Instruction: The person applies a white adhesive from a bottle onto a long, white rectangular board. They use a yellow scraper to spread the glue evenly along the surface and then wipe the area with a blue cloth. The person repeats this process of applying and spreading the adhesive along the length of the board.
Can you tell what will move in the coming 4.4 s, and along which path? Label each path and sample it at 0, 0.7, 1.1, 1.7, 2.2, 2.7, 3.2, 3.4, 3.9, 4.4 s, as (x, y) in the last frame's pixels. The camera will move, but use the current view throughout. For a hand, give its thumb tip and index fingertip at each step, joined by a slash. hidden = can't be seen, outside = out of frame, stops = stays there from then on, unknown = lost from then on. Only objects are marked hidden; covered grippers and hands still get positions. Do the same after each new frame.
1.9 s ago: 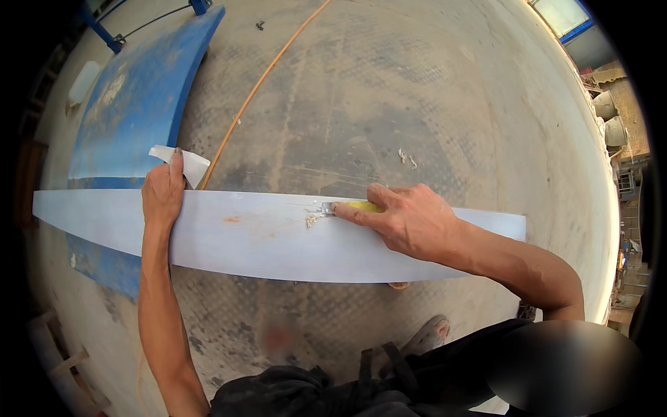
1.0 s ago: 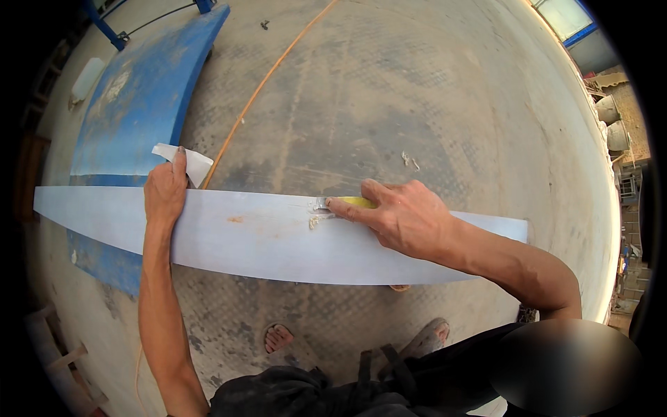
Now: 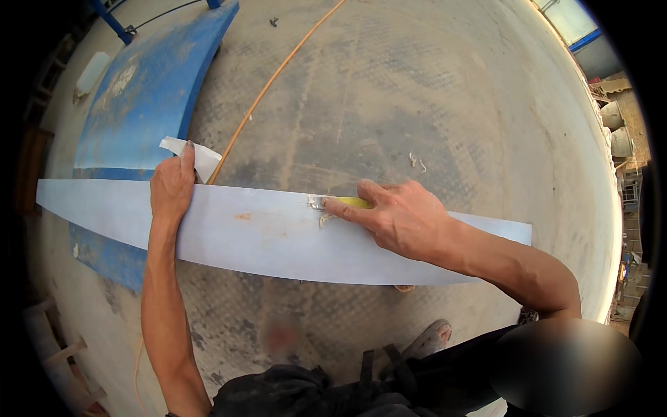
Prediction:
yellow-handled scraper knife: (350, 202) (346, 201) (362, 202) (338, 196) (354, 204) (327, 197) (347, 203) (307, 192) (404, 210) (372, 224)
right hand: (372, 218)/(335, 205) (370, 217)/(331, 203) (379, 219)/(342, 205) (363, 212)/(323, 198) (369, 218)/(332, 205) (352, 215)/(314, 201) (362, 219)/(324, 203) (331, 211)/(294, 194) (415, 232)/(378, 211) (394, 245)/(357, 222)

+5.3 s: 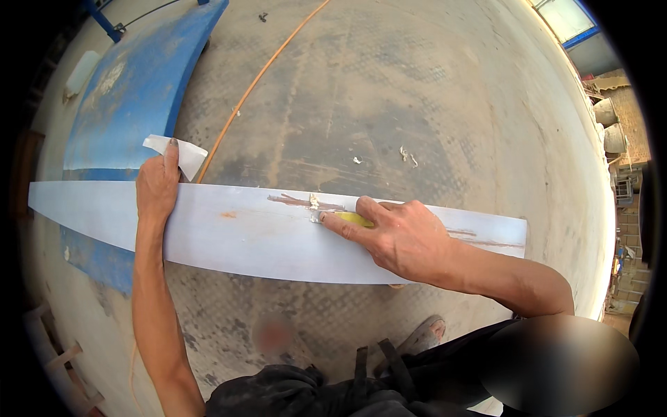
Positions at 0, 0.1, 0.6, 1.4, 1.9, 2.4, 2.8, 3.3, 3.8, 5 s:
yellow-handled scraper knife: (352, 218) (353, 217) (354, 218) (325, 216) (340, 222) (321, 219) (321, 214) (340, 220) (309, 212) (291, 218)
right hand: (373, 236)/(334, 216) (376, 236)/(337, 216) (366, 234)/(328, 216) (356, 238)/(316, 216) (359, 242)/(318, 219) (347, 242)/(307, 216) (344, 234)/(305, 210) (356, 241)/(317, 218) (331, 232)/(291, 209) (313, 237)/(273, 211)

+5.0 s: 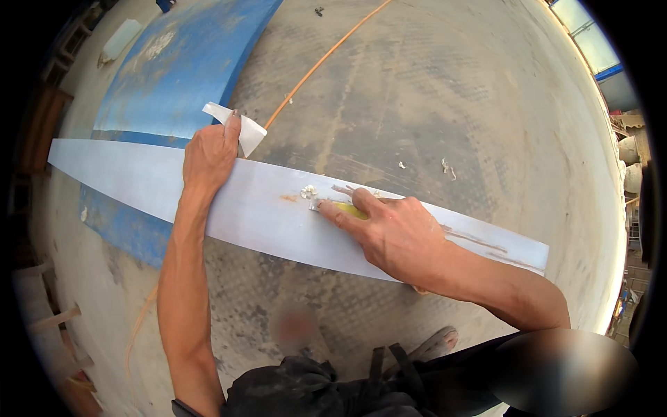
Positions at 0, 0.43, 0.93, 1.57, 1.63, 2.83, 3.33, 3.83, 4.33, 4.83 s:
yellow-handled scraper knife: (348, 210) (375, 215) (374, 212) (353, 205) (369, 213) (329, 198) (352, 206) (402, 215) (387, 222) (352, 208)
right hand: (366, 232)/(331, 200) (393, 239)/(356, 208) (390, 236)/(356, 206) (378, 231)/(341, 202) (386, 236)/(351, 206) (355, 222)/(313, 194) (369, 229)/(333, 200) (414, 243)/(379, 214) (405, 248)/(375, 216) (367, 231)/(330, 200)

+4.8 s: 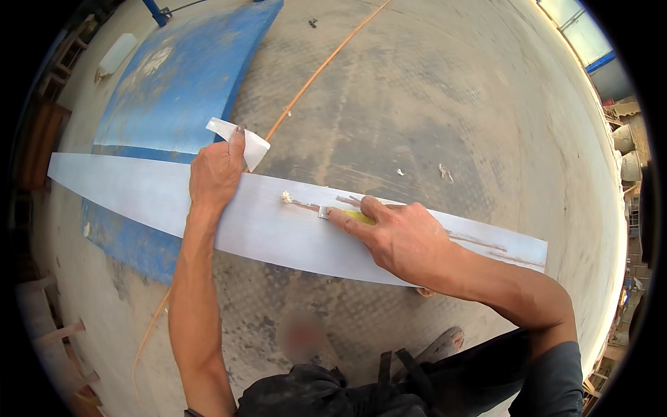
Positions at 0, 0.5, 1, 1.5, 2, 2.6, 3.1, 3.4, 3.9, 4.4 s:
yellow-handled scraper knife: (357, 217) (351, 212) (325, 203) (439, 241) (421, 241) (536, 272) (489, 303) (458, 322) (477, 274) (486, 242)
blue and white sanding cloth: (246, 142) (249, 139) (249, 140) (236, 142) (234, 142) (216, 122) (477, 304) (461, 329) (491, 245) (409, 233)
left hand: (241, 128)/(234, 166) (243, 126)/(235, 164) (244, 126)/(238, 164) (235, 126)/(226, 164) (230, 129)/(225, 168) (207, 115)/(217, 134) (474, 320)/(475, 303) (470, 327)/(457, 325) (495, 269)/(493, 236) (415, 251)/(419, 206)
right hand: (373, 238)/(336, 210) (369, 234)/(333, 207) (347, 225)/(309, 199) (446, 263)/(424, 235) (431, 262)/(405, 233) (527, 279)/(515, 285) (489, 328)/(479, 315) (462, 330)/(459, 328) (480, 243)/(492, 223) (481, 245)/(486, 223)

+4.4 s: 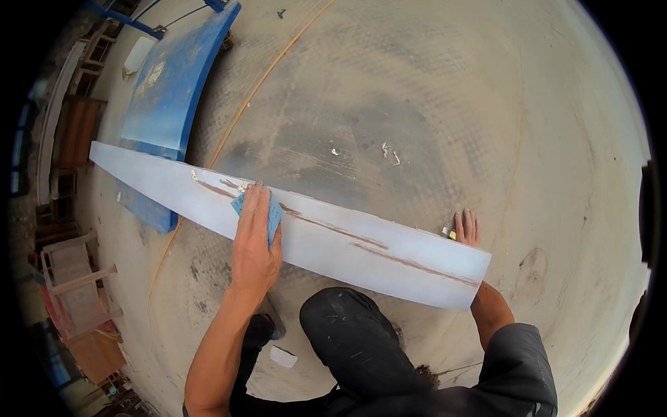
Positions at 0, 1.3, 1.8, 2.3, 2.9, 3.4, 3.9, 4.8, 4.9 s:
blue and white sanding cloth: (257, 211) (319, 229) (383, 258) (274, 217) (289, 220) (281, 214) (358, 255) (386, 278) (434, 296)
left hand: (273, 227)/(265, 190) (359, 256)/(339, 223) (375, 261)/(364, 229) (297, 222)/(271, 199) (310, 225)/(285, 201) (319, 234)/(300, 205) (368, 270)/(363, 236) (399, 299)/(413, 267) (422, 307)/(443, 278)

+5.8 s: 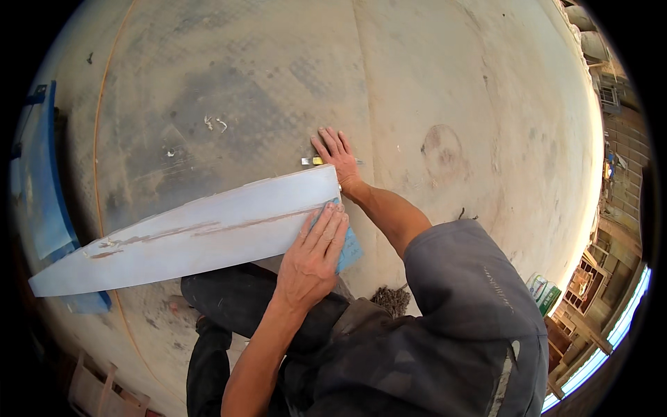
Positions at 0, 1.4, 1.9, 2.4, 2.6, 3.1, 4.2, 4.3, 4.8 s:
yellow-handled scraper knife: (318, 161) (318, 161) (318, 161) (318, 161) (318, 161) (365, 153) (358, 219) (351, 220) (358, 220)
blue and white sanding cloth: (336, 236) (278, 245) (336, 229) (334, 225) (252, 232) (185, 186) stops
left hand: (335, 257)/(345, 219) (281, 261)/(288, 225) (327, 247)/(343, 208) (325, 242)/(338, 206) (250, 250)/(257, 216) (189, 192)/(187, 196) (191, 188)/(186, 198) stops
right hand: (318, 165)/(314, 141) (318, 166)/(314, 141) (318, 164)/(314, 140) (316, 165)/(313, 142) (318, 164)/(315, 141) (361, 158)/(358, 143) (373, 212)/(340, 209) stops

